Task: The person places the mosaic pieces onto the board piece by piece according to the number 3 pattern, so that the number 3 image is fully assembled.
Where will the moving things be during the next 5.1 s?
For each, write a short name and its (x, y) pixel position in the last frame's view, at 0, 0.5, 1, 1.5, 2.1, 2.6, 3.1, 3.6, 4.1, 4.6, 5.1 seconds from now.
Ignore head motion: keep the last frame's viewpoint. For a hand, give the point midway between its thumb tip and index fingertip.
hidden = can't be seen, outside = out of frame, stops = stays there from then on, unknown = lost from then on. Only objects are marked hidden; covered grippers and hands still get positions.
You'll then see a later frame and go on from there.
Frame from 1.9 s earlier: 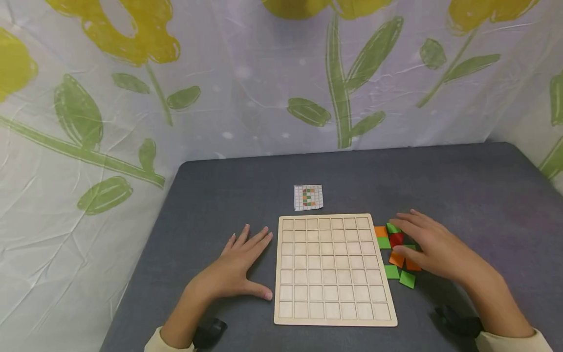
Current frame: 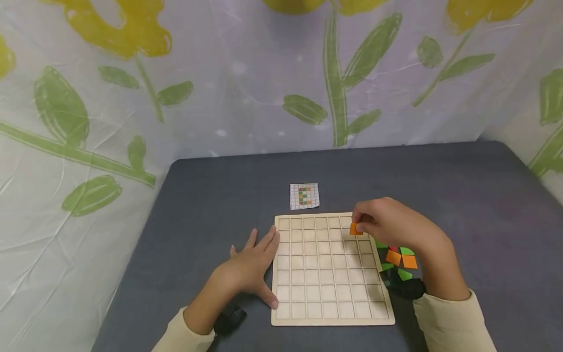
orange square tile: (355, 229) (345, 228) (339, 231) stops
right hand: (350, 230) (341, 229) (335, 229) (333, 231) (334, 231) (333, 232) (339, 230) (339, 230) (338, 234) (338, 233) (382, 217)

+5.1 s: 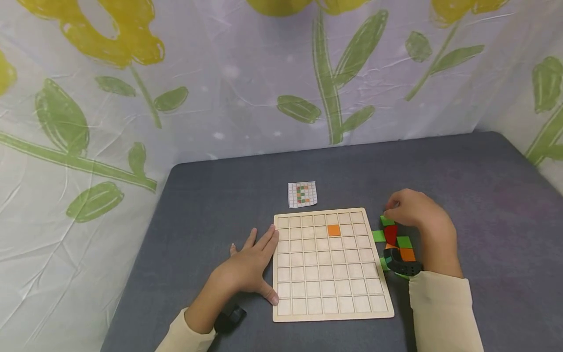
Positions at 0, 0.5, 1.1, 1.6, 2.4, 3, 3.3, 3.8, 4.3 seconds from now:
green square tile: (387, 220) (386, 220) (385, 217) (382, 212) (371, 211) (362, 212) (358, 214) (352, 215) (340, 218)
right hand: (379, 212) (381, 220) (380, 219) (374, 215) (364, 214) (357, 217) (353, 217) (347, 216) (337, 217)

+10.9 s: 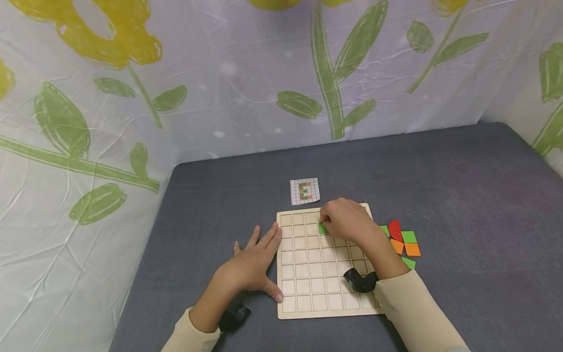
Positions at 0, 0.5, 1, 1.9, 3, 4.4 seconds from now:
red quarter-circle tile: (394, 225) (394, 225) (393, 226) (392, 227) (386, 215) (376, 210)
red quarter-circle tile: (398, 236) (398, 236) (397, 236) (396, 237) (386, 225) (381, 225)
right hand: (328, 221) (319, 223) (342, 224) (385, 229) (378, 217) (370, 213)

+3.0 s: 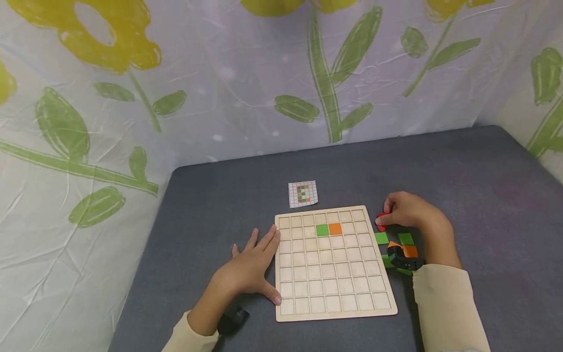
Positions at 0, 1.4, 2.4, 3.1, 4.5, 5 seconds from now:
red quarter-circle tile: (383, 217) (373, 212) (350, 216) (333, 223) (311, 232) (310, 231)
right hand: (375, 219) (367, 215) (349, 217) (333, 219) (309, 228) (309, 228)

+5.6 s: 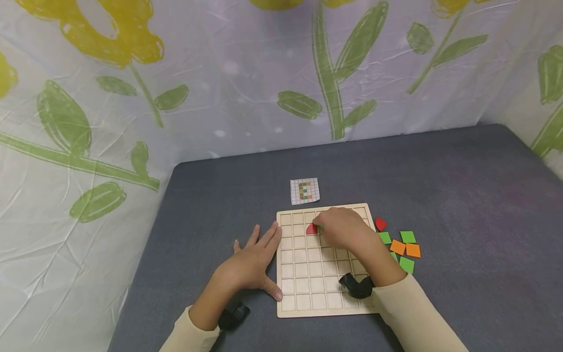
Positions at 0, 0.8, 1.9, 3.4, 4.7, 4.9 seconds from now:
green square tile: (385, 238) (385, 238) (384, 237) (386, 238) (345, 237) (340, 237)
right hand: (318, 231) (319, 233) (375, 240) (377, 239) (341, 239) (336, 239)

